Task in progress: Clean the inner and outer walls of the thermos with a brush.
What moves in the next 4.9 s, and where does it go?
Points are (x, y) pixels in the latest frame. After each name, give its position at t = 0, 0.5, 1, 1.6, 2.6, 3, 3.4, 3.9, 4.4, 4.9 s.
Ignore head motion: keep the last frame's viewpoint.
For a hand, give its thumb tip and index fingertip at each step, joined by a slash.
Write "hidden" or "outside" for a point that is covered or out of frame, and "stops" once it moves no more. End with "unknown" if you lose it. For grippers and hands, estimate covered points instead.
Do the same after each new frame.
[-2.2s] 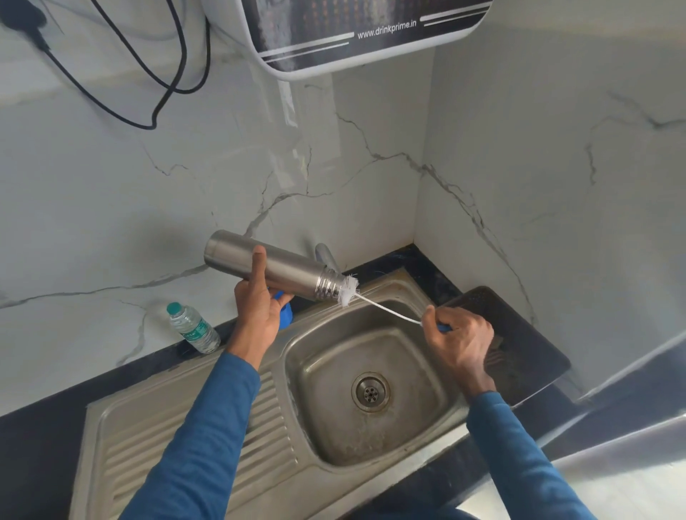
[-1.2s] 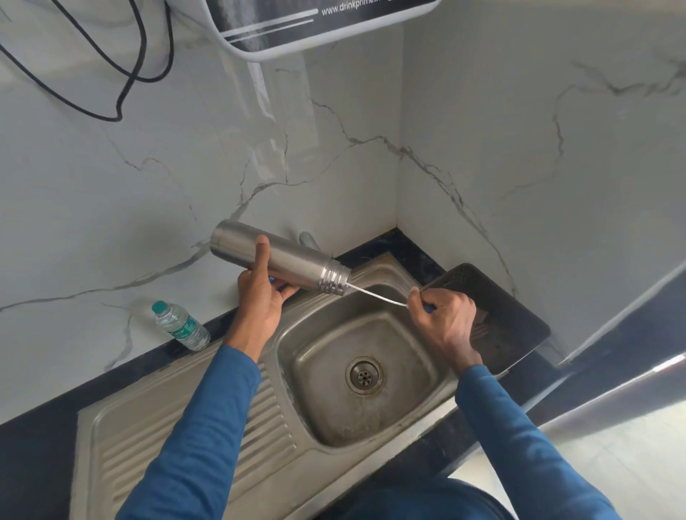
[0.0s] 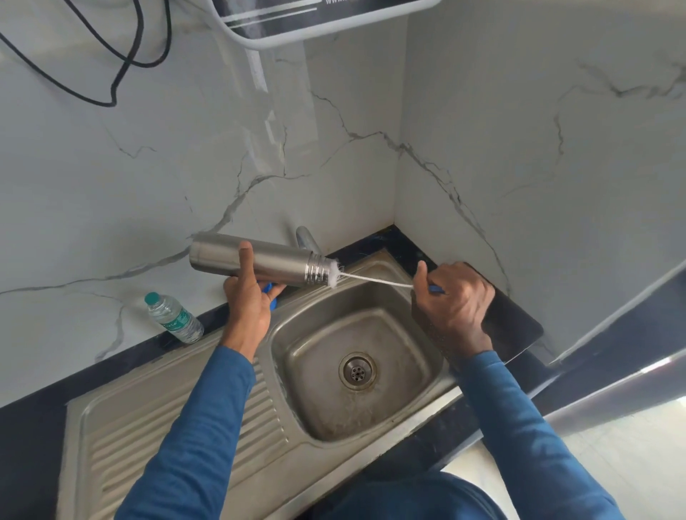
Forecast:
stainless steel thermos: (260, 262) (269, 266) (267, 269) (269, 264) (250, 263) (254, 261) (258, 261) (263, 260) (239, 253) (253, 258)
blue and white bottle brush: (342, 274) (342, 279) (340, 284) (337, 291) (342, 293) (342, 298) (332, 297) (327, 299) (335, 301) (322, 295)
left hand: (251, 246)/(258, 255) (257, 250)/(266, 259) (255, 252)/(261, 267) (257, 247)/(270, 258) (235, 248)/(249, 256) (242, 246)/(256, 254) unknown
right hand: (431, 258)/(437, 293) (422, 273)/(431, 303) (416, 280)/(428, 310) (418, 292)/(429, 322) (394, 318)/(423, 346) (393, 313)/(418, 344) (394, 307)/(405, 329) (385, 320)/(400, 339) (392, 330)/(409, 341) (380, 321)/(396, 333)

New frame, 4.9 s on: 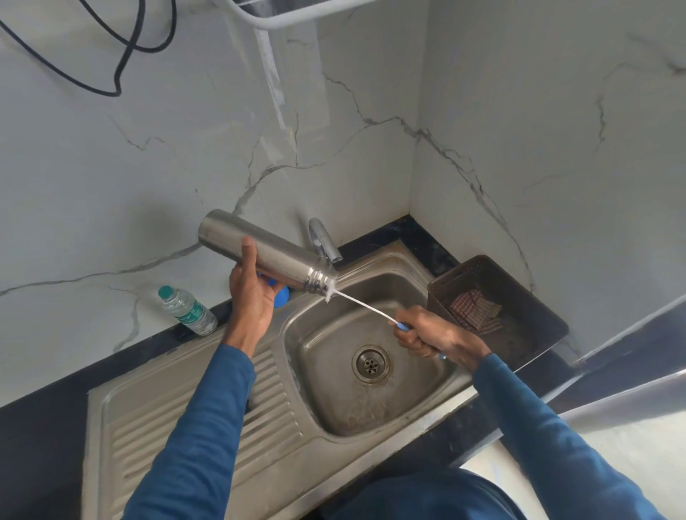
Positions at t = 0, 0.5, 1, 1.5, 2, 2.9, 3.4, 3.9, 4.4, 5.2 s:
stainless steel thermos: (266, 253) (265, 255) (260, 249) (259, 256) (267, 264) (275, 269) (289, 268) (292, 261) (282, 262) (299, 261)
blue and white bottle brush: (337, 292) (336, 286) (349, 287) (360, 284) (345, 282) (351, 278) (352, 285) (360, 284) (364, 279) (369, 281)
left hand: (251, 242)/(264, 243) (252, 242)/(263, 246) (248, 235)/(258, 240) (248, 242)/(259, 251) (254, 247)/(264, 257) (261, 252)/(271, 261) (272, 248)/(282, 260) (284, 245)/(291, 254) (274, 245)/(278, 260) (290, 244)/(296, 254)
right hand: (397, 319)/(414, 333) (392, 308)/(419, 337) (405, 308)/(418, 324) (420, 291)/(426, 296) (410, 281)/(412, 282) (413, 289)/(420, 287) (396, 294)/(402, 291) (411, 299)/(417, 297) (426, 287)/(432, 286) (429, 296)/(435, 294)

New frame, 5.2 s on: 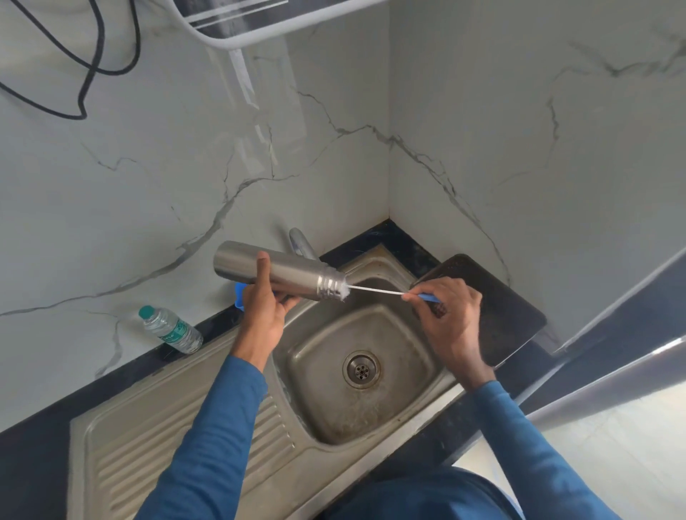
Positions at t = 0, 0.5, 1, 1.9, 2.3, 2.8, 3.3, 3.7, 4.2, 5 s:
stainless steel thermos: (279, 271) (198, 264) (291, 298) (328, 305) (297, 299) (303, 306) (293, 303) (282, 297) (275, 294) (272, 300)
blue and white bottle brush: (349, 286) (395, 273) (358, 283) (354, 272) (340, 288) (340, 302) (318, 295) (329, 323) (317, 308) (337, 326)
left hand: (268, 256)/(276, 265) (187, 247)/(199, 258) (275, 276)/(289, 283) (309, 283)/(338, 283) (282, 270)/(305, 276) (287, 265)/(309, 273) (271, 262)/(289, 265) (257, 259)/(288, 267) (255, 260)/(281, 264) (253, 269)/(267, 272)
right hand: (408, 297)/(414, 295) (458, 289)/(462, 291) (413, 302)/(416, 307) (403, 309)/(395, 316) (381, 326)/(392, 353) (371, 341)/(402, 368) (347, 331)/(378, 358) (360, 357)/(396, 385) (350, 338)/(383, 367) (368, 357)/(399, 385)

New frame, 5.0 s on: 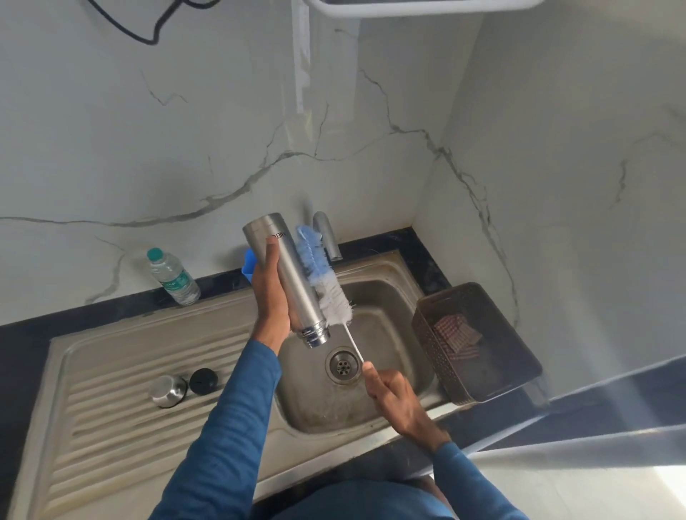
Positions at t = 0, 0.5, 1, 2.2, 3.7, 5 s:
stainless steel thermos: (286, 279) (292, 282) (290, 286) (295, 291) (284, 256) (340, 272)
blue and white bottle brush: (343, 322) (336, 325) (336, 313) (319, 275) (341, 307) (361, 274)
left hand: (277, 243)/(288, 250) (278, 243)/(293, 246) (283, 246)/(292, 257) (289, 247)/(298, 250) (274, 211)/(290, 224) (317, 225)/(341, 235)
right hand: (366, 361)/(389, 396) (358, 364)/(383, 398) (356, 355)/(376, 385) (343, 320)/(360, 352) (361, 349)/(382, 376) (383, 317)/(403, 347)

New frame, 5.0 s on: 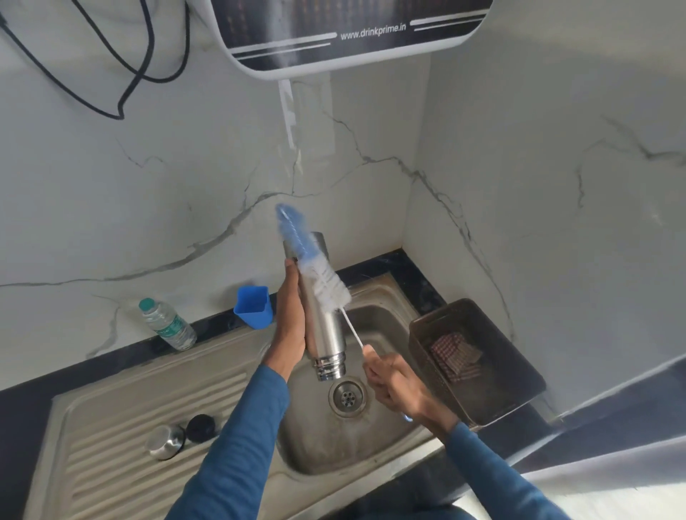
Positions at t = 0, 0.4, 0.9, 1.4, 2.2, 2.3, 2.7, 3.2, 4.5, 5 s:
stainless steel thermos: (319, 306) (319, 280) (327, 272) (323, 268) (319, 265) (320, 265) (328, 270) (330, 274) (315, 265) (320, 264)
blue and white bottle brush: (340, 306) (371, 323) (375, 318) (375, 304) (369, 317) (369, 320) (372, 303) (369, 287) (374, 317) (371, 306)
left hand: (291, 262)/(319, 268) (313, 240)/(316, 248) (319, 230)/(318, 237) (312, 229)/(319, 238) (299, 228)/(319, 229) (299, 230)/(321, 232) (322, 226)/(326, 231) (330, 233)/(331, 238) (315, 224)/(314, 237) (315, 225)/(319, 229)
right hand: (365, 346)/(388, 377) (393, 362)/(419, 390) (398, 356)/(423, 387) (395, 339)/(420, 371) (395, 356)/(420, 382) (395, 357)/(422, 381) (394, 346)/(418, 375) (388, 330)/(411, 362) (395, 356)/(422, 386) (391, 345)/(418, 377)

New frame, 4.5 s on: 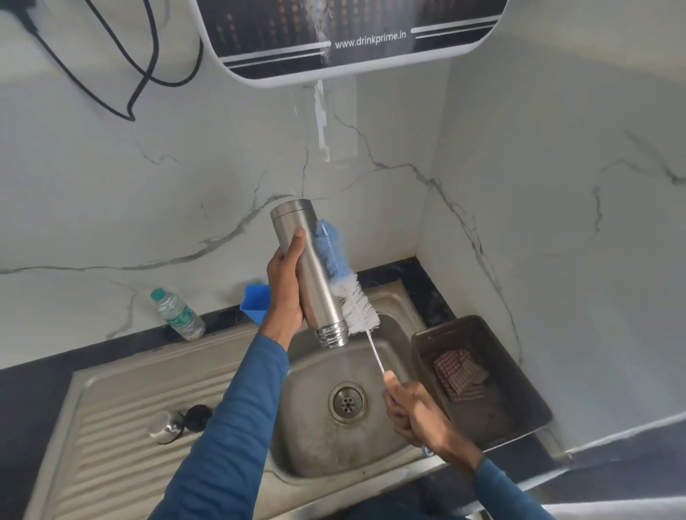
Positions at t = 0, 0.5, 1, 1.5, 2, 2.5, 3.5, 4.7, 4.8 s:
stainless steel thermos: (311, 271) (316, 270) (312, 267) (317, 272) (323, 279) (320, 273) (296, 268) (304, 274) (306, 278)
blue and white bottle brush: (367, 328) (364, 317) (360, 317) (367, 290) (359, 281) (358, 288) (358, 322) (337, 287) (335, 284)
left hand: (311, 231)/(315, 242) (311, 231)/(319, 235) (295, 232)/(318, 232) (305, 232)/(334, 251) (329, 239)/(327, 248) (322, 233)/(323, 236) (297, 226)/(298, 230) (280, 230)/(307, 234) (280, 230)/(306, 233)
right hand: (385, 371)/(409, 404) (381, 359)/(406, 395) (379, 359)/(405, 393) (385, 338)/(405, 376) (376, 326)/(399, 366) (377, 329)/(401, 367) (377, 364)/(401, 399) (358, 332)/(386, 365) (357, 329)/(384, 362)

